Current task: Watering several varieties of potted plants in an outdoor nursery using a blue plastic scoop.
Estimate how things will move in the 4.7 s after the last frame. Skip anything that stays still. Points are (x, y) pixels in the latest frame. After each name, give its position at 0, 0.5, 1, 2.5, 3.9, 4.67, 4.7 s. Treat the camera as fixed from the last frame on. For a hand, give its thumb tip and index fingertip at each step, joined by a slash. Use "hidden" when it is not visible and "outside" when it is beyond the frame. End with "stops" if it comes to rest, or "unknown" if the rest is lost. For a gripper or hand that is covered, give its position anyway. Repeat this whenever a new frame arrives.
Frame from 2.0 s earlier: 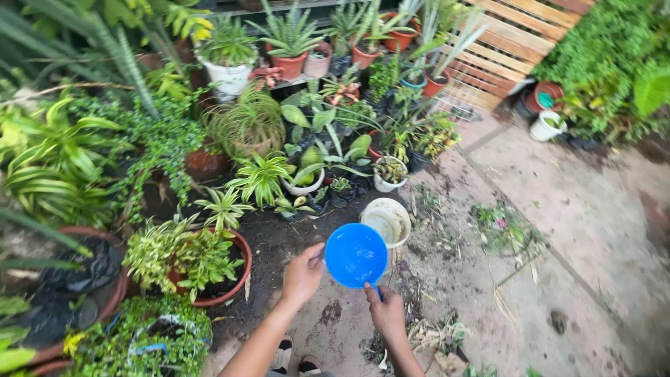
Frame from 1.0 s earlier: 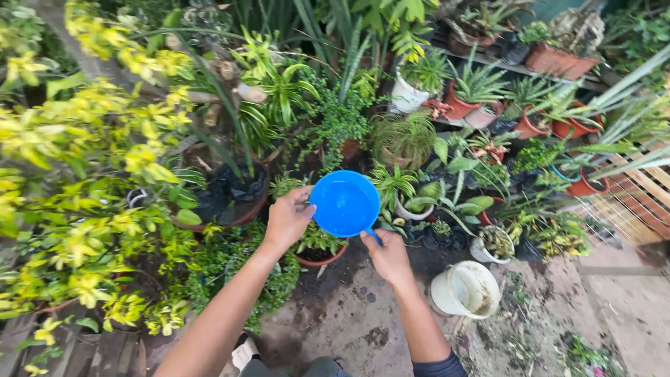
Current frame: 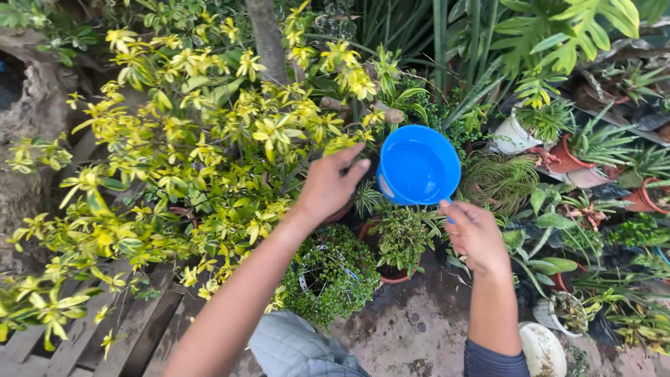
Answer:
blue plastic scoop: (419, 167) (390, 144) (394, 128) (310, 94) (237, 55) (256, 55) (256, 54)
left hand: (368, 164)/(362, 143) (343, 165)/(352, 141) (287, 134)/(325, 87) (190, 77)/(226, 49) (110, 4)/outside outside outside
right hand: (445, 205)/(442, 217) (424, 182)/(418, 192) (434, 171)/(424, 180) (340, 122)/(338, 135) (238, 79)/(238, 92) (256, 82)/(254, 93) (257, 82)/(255, 94)

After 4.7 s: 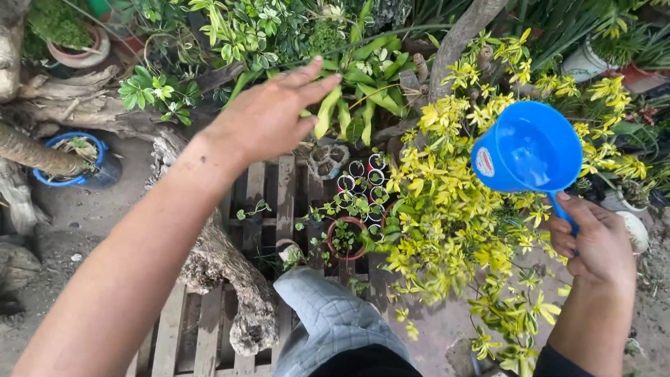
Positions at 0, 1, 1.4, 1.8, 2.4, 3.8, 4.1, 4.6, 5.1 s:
blue plastic scoop: (529, 149) (462, 78) (458, 54) (456, 73) (448, 65) outside outside outside outside
left hand: (313, 120)/(336, 74) (246, 35)/outside outside outside outside outside outside outside outside
right hand: (565, 196)/(556, 207) (487, 111)/(482, 121) (478, 86)/(472, 97) (467, 106)/(460, 114) (454, 97)/(447, 104) (364, 14)/(363, 30) outside outside outside

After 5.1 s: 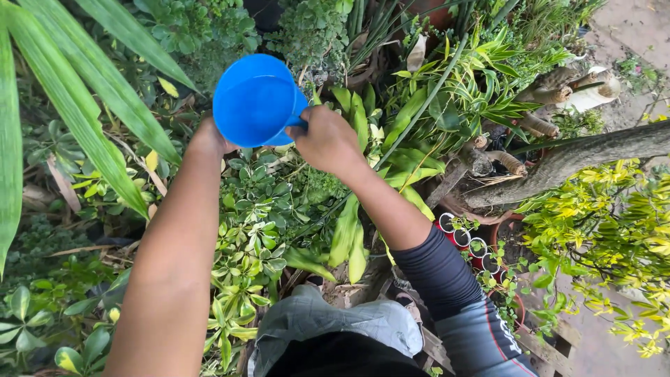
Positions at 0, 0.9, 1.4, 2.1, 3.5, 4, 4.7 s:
blue plastic scoop: (259, 103) (284, 109) (401, 108) (477, 132) (438, 68) (357, 30) outside
left hand: (233, 101)/(249, 105) (246, 103)/(262, 99) (333, 100)/(343, 98) (408, 120)/(409, 124) (382, 88)/(383, 87) (320, 51)/(329, 54) (226, 1)/outside
right hand: (292, 131)/(300, 126) (319, 142)/(322, 138) (419, 147)/(427, 144) (491, 170)/(497, 172) (454, 103)/(461, 106) (378, 61)/(389, 64) outside

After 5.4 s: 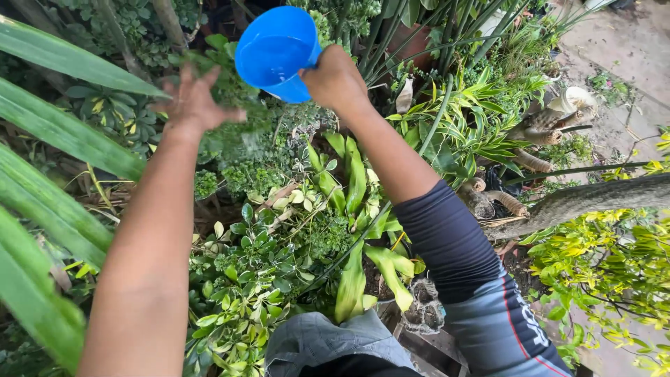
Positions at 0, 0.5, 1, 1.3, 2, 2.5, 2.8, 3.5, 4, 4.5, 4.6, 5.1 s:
blue plastic scoop: (278, 53) (277, 72) (288, 79) (308, 81) (326, 89) (383, 126) (392, 146) (357, 114) (368, 124) (342, 118) (350, 122) (353, 128)
left hand: (239, 120)/(216, 65) (241, 114)/(235, 97) (240, 118)/(235, 110) (261, 126)/(225, 83) (263, 104)/(269, 94) (302, 108)/(300, 63) (314, 117)/(309, 74) (317, 132)/(321, 121) (270, 150)/(270, 140) (303, 148)/(293, 140) (297, 151)/(289, 143) (286, 142)/(266, 129)
right hand: (301, 73)/(321, 77) (303, 94)/(319, 92) (311, 102)/(325, 103) (327, 103)/(341, 101) (348, 110)/(360, 119) (401, 147)/(409, 155) (409, 166)/(418, 172) (375, 140)/(386, 141) (382, 147)/(398, 150) (359, 141)/(372, 142) (366, 145)/(377, 146) (366, 150)/(378, 153)

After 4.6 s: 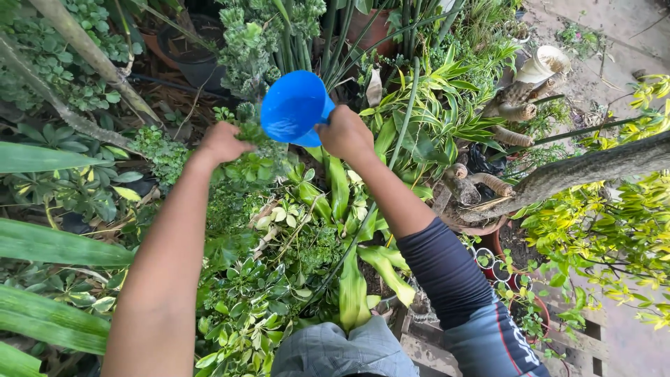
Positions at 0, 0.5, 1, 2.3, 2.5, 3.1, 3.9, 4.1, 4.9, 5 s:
blue plastic scoop: (296, 109) (301, 115) (279, 111) (286, 123) (324, 130) (386, 154) (456, 173) (451, 175) (466, 172) (474, 182)
left hand: (254, 150)/(245, 143) (241, 143)/(219, 134) (255, 153)/(237, 125) (215, 132)/(215, 128) (214, 137)/(201, 122) (352, 173)/(354, 170) (371, 148)/(377, 145) (390, 158)/(394, 157) (376, 154)/(383, 149) (385, 154)/(388, 147)
right hand: (317, 130)/(330, 129) (319, 135)/(333, 135) (308, 133)/(317, 127) (316, 149)/(325, 139) (353, 156)/(359, 149) (406, 183)/(417, 185) (469, 203)/(478, 205) (465, 205)/(477, 205) (481, 208)/(484, 208) (490, 216)/(495, 215)

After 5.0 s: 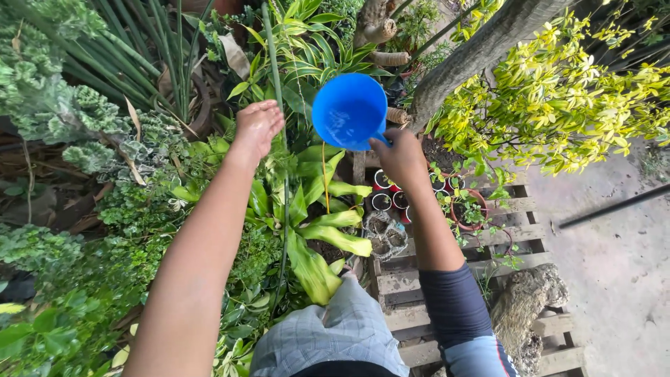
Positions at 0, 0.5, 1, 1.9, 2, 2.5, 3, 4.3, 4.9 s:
blue plastic scoop: (350, 112) (353, 130) (367, 156) (459, 179) (469, 157) (479, 211) (460, 241) (244, 206) (92, 297)
left hand: (274, 108)/(276, 101) (303, 130)/(305, 126) (295, 118)/(304, 128) (413, 157)/(418, 154) (423, 148)/(429, 145) (424, 151)/(435, 139) (380, 149)/(380, 141) (208, 209)/(214, 204) (119, 260)/(129, 251)
right hand: (371, 140)/(378, 139) (371, 159)/(384, 152) (389, 187)/(393, 191) (487, 205)/(494, 212) (497, 188)/(500, 196) (505, 231)/(503, 240) (481, 261)/(490, 268) (283, 222)/(286, 208) (149, 298)/(159, 279)

